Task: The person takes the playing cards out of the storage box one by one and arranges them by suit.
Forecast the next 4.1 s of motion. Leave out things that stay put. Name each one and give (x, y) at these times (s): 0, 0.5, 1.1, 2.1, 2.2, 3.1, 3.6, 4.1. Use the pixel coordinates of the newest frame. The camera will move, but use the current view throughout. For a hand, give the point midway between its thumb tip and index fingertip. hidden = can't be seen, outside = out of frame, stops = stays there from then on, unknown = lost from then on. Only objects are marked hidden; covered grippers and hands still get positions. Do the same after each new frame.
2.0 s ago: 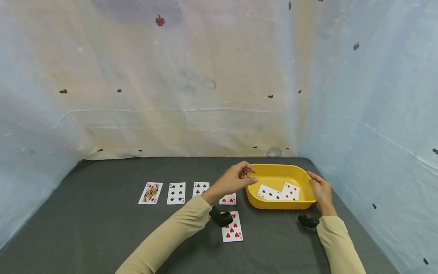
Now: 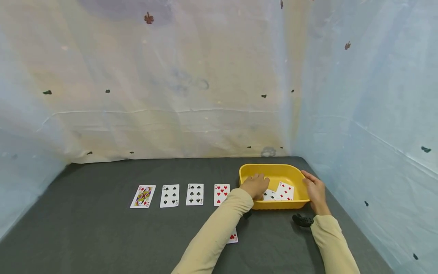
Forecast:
three of spades card: (269, 195) (269, 195) (269, 194) (269, 186) (269, 186) (272, 176) (263, 173) (249, 169)
left hand: (262, 193) (261, 192) (261, 192) (263, 180) (263, 179) (263, 172) (255, 168) (241, 168)

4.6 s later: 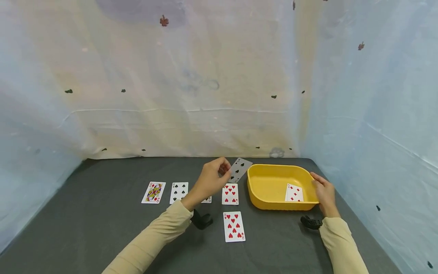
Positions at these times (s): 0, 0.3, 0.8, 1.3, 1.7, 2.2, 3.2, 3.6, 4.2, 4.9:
three of spades card: hidden (228, 172) (209, 173) (189, 186) (182, 198) (174, 215) (175, 221) stops

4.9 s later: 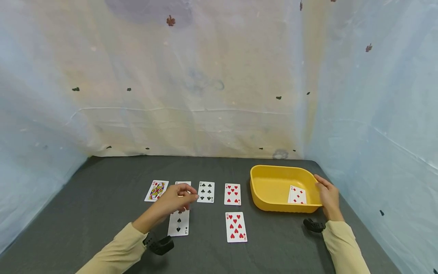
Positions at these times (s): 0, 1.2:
left hand: (194, 197) (252, 176)

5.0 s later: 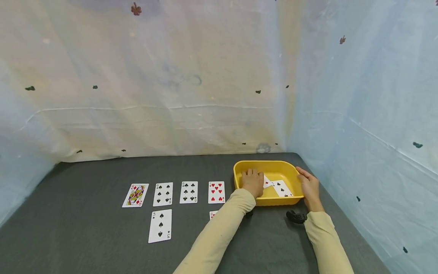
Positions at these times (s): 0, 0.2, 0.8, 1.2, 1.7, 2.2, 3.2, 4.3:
five of diamonds card: (266, 182) (266, 182) (266, 182) (265, 182) (267, 186) (269, 186) (272, 181) (267, 167)
left hand: (260, 183) (258, 182) (257, 180) (256, 182) (258, 186) (259, 183) (264, 178) (259, 166)

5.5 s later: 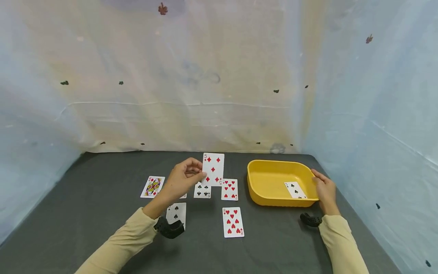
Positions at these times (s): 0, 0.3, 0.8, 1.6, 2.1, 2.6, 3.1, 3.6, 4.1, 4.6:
five of diamonds card: hidden (192, 171) (168, 182) (143, 209) (142, 215) (142, 217) (144, 213) stops

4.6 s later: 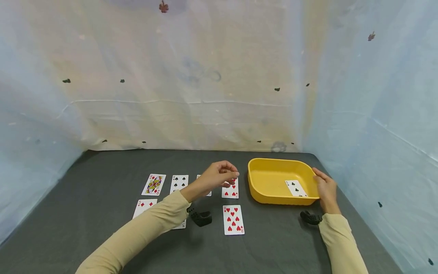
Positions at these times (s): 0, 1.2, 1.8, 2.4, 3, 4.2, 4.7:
left hand: (235, 174) (282, 168) (289, 176) (291, 182) (291, 188) (294, 185) (290, 180)

